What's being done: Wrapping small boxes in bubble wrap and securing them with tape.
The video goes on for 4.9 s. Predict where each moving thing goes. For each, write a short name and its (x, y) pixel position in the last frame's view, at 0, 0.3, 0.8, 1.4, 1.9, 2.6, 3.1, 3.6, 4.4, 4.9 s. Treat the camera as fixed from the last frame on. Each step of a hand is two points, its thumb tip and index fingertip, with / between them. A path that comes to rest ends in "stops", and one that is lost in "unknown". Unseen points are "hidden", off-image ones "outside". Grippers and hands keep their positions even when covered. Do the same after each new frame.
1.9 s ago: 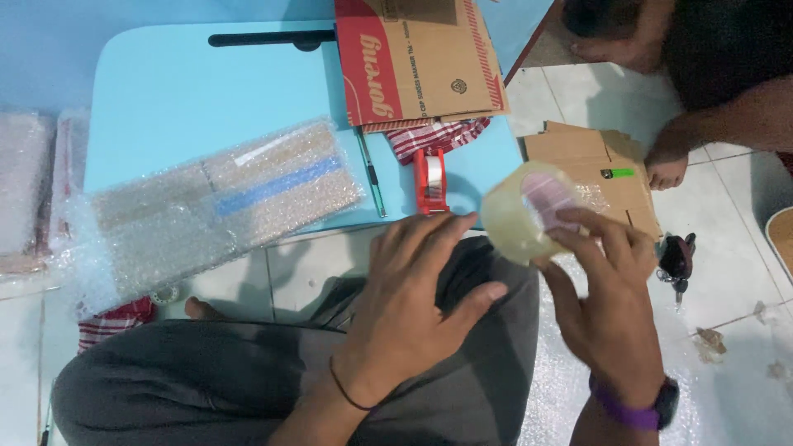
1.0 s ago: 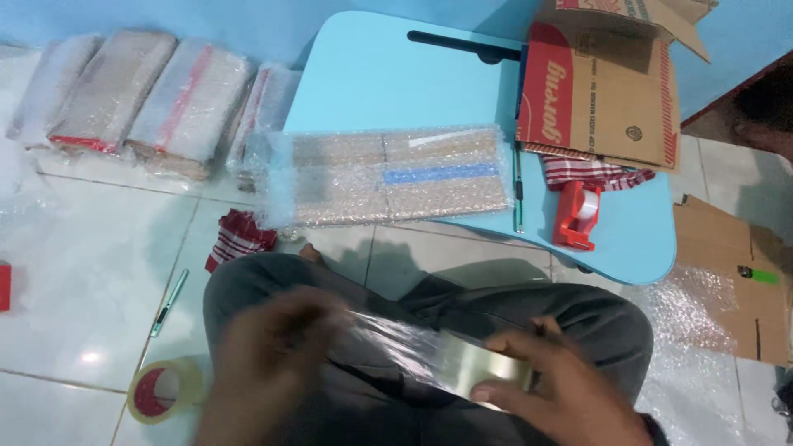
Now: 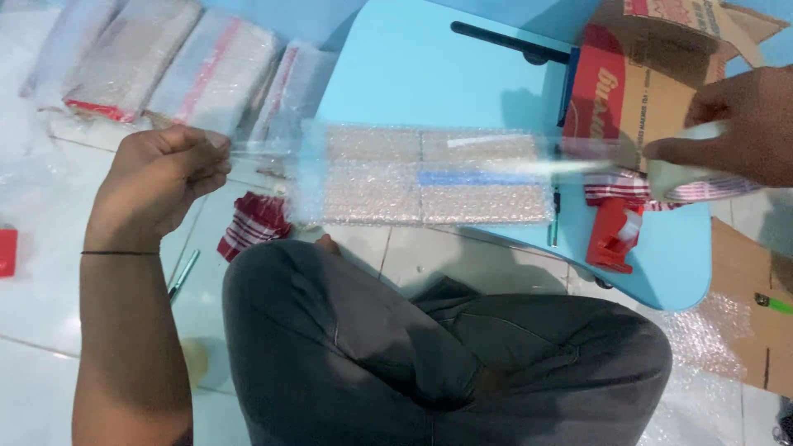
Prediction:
clear packing tape roll: (694, 165) (669, 168) (651, 165) (639, 162) (632, 166) (632, 174) (629, 176) (607, 179) (587, 192) (588, 188)
bubble-wrapped flat box with blue stripe: (421, 175) (421, 175) (421, 175) (421, 175) (421, 175) (421, 175) (422, 171) (397, 161) (387, 151) (389, 150)
left hand: (219, 152)/(224, 149) (220, 171)/(228, 153) (226, 157)/(230, 154) (241, 159)/(237, 169) (248, 157)/(240, 164) (324, 148)/(263, 84) (451, 207)/(421, 128) (413, 198)/(400, 119) (511, 239)/(495, 141) (530, 243)/(517, 156)
right hand: (651, 154)/(707, 144) (608, 155)/(671, 141) (600, 150)/(659, 152) (593, 152)/(640, 141) (588, 154)/(632, 146) (591, 157)/(636, 156) (590, 160)/(631, 156) (568, 161)/(610, 160) (554, 174)/(580, 165) (556, 167)/(578, 159)

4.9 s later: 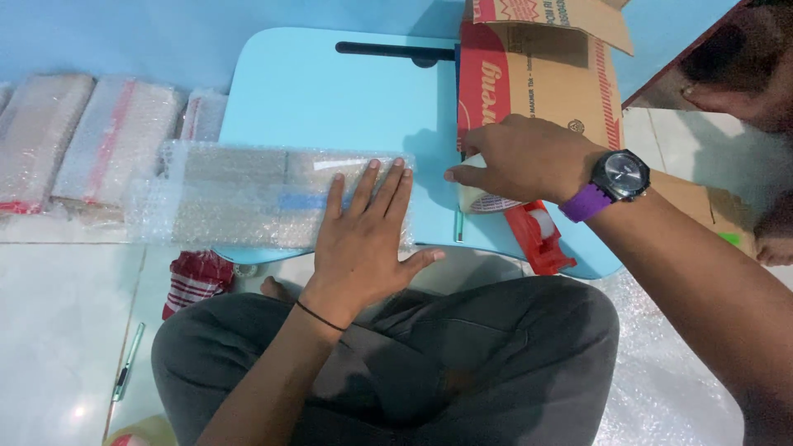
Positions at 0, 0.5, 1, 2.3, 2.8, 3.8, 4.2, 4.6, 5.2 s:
clear packing tape roll: (486, 186) (499, 180) (486, 223) (401, 345) (398, 343) (386, 352) (379, 347) stops
bubble-wrapped flat box with blue stripe: (279, 196) (280, 198) (277, 186) (342, 165) stops
green utility knife: (458, 221) (458, 221) (458, 221) (458, 221) (458, 221) (471, 175) (449, 225) (419, 297) (424, 290)
left hand: (443, 253)/(409, 171) (428, 251)/(407, 173) (384, 271)/(395, 198) (345, 279)/(369, 223) (334, 329)/(308, 286) (375, 347)/(370, 276) (368, 343)/(366, 273) stops
right hand: (448, 174)/(473, 159) (518, 198)/(505, 151) (505, 256)/(499, 190) (387, 390)/(414, 371) (384, 390)/(407, 358) (469, 196)/(492, 196) (492, 299)/(501, 290) (436, 308)/(435, 289) (442, 300)/(444, 291)

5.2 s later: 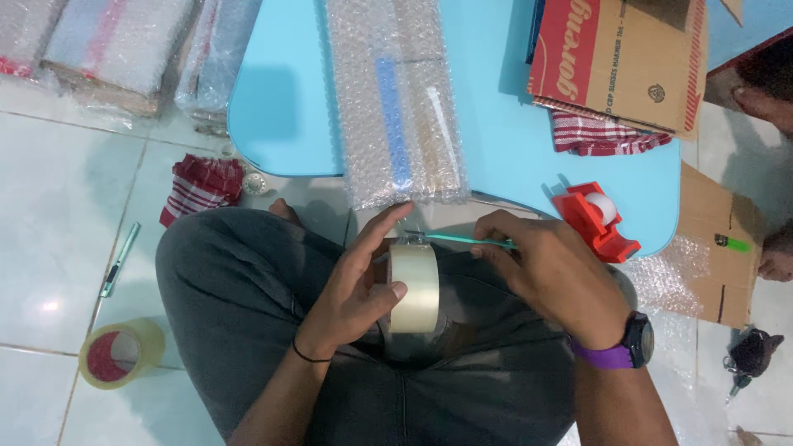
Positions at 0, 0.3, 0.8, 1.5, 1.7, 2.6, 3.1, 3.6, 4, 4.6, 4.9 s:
clear packing tape roll: (411, 287) (410, 291) (410, 295) (415, 309) (417, 309) (422, 303) (421, 308) (425, 311) (542, 323) (693, 211) (691, 207)
green utility knife: (461, 239) (507, 240) (446, 249) (554, 151) (545, 129) (539, 141) stops
left hand: (403, 281)/(409, 207) (405, 283)/(408, 207) (407, 287)/(407, 211) (416, 310)/(407, 210) (417, 315)/(410, 210) (418, 314)/(410, 211) (419, 314)/(408, 213) (427, 318)/(412, 219) (411, 292)/(370, 203) (414, 279)/(420, 262) (410, 276)/(416, 259)
right hand: (478, 252)/(481, 244) (521, 253)/(524, 246) (462, 265)/(463, 248) (587, 183)/(583, 160) (571, 158)/(566, 136) (436, 248)/(435, 251) (438, 255)/(464, 208) (456, 297)/(456, 267) (583, 361)/(630, 349) (672, 237)/(699, 219) (595, 274)/(597, 267)

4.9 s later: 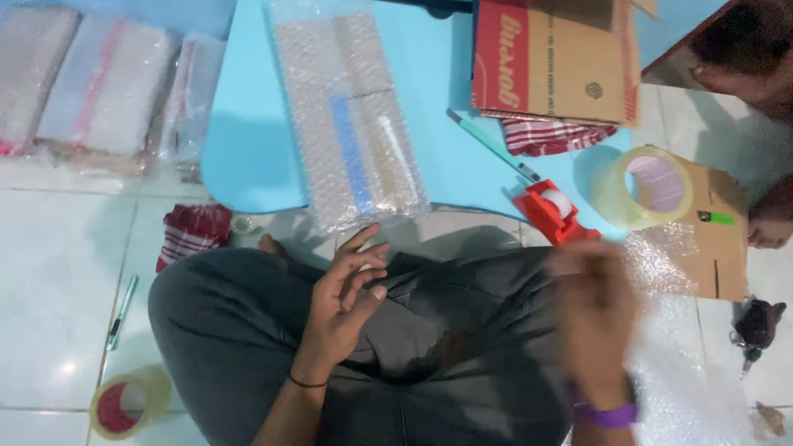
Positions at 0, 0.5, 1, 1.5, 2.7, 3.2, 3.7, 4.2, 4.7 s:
bubble-wrapped flat box with blue stripe: (347, 114) (347, 114) (359, 125) (359, 128) (384, 125) (418, 105) (445, 80) (447, 109) (425, 130)
left hand: (381, 285)/(385, 268) (384, 285)/(383, 262) (343, 315)/(346, 261) (312, 220)/(360, 188) (357, 202)/(370, 152) (383, 142)/(364, 85) (435, 239)/(352, 74) (479, 256)/(380, 197) (457, 328)/(453, 346)
right hand: (552, 260)/(553, 253) (386, 235)/(384, 246) (378, 258)/(387, 269) (379, 262)/(380, 275) (411, 205)/(407, 211) (430, 160)/(449, 167) (463, 119)/(528, 157) (559, 178)/(544, 148) (552, 268)/(507, 202)

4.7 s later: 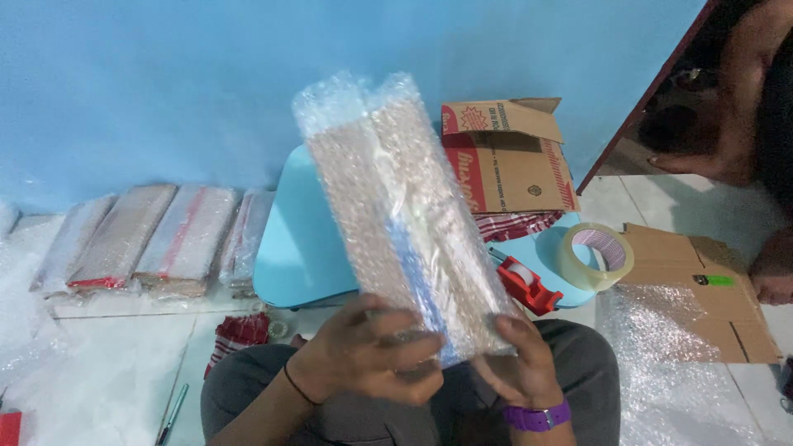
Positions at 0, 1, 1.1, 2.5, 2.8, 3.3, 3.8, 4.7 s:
bubble-wrapped flat box with blue stripe: (403, 229) (437, 355) (447, 360) (471, 395) (471, 394) (435, 362) (431, 366) (432, 371)
left hand: (435, 359)/(429, 368) (420, 340)/(405, 295) (433, 350)/(425, 306) (438, 389)/(445, 349) (436, 385)/(447, 346) (426, 352)/(415, 308) (414, 348)/(420, 321) (398, 333)/(404, 337)
right hand: (509, 315)/(474, 273) (506, 245)/(470, 241) (479, 232)/(447, 242) (489, 296)/(427, 285) (458, 317)/(453, 320) (502, 296)/(497, 282) (494, 315)/(482, 288) (533, 322)/(519, 249)

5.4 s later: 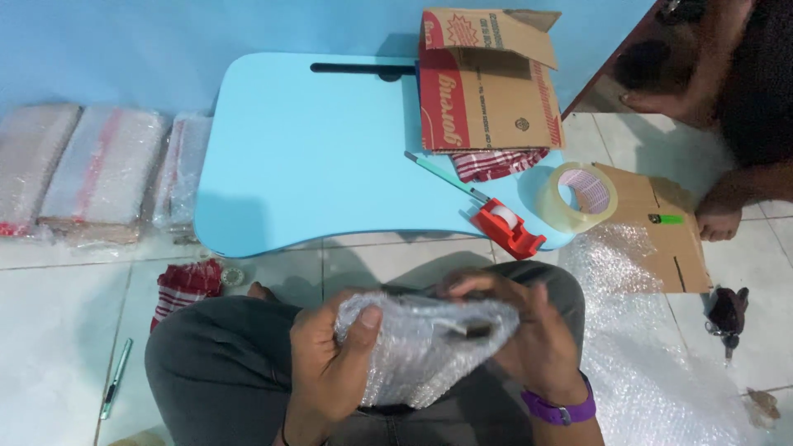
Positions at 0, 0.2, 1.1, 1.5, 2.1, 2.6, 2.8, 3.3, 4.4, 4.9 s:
bubble-wrapped flat box with blue stripe: (421, 344) (428, 394) (443, 404) (444, 395) (414, 360) (401, 354) (406, 355) (420, 376) (436, 152) (354, 146)
left hand: (372, 311)/(385, 314) (366, 368)/(381, 350) (386, 401)/(396, 363) (384, 385)/(394, 343) (352, 340)/(377, 331) (337, 321)/(336, 366) (346, 317)/(345, 365) (392, 353)/(395, 376) (340, 106)/(312, 151) (332, 189)/(331, 183)
right hand: (538, 285)/(455, 294) (480, 330)/(437, 333) (448, 326)/(450, 341) (457, 297)/(464, 311) (488, 281)/(489, 208) (430, 366)/(421, 320) (423, 367)/(423, 324) (429, 364)/(440, 384) (552, 127)/(480, 127) (391, 188)/(389, 180)

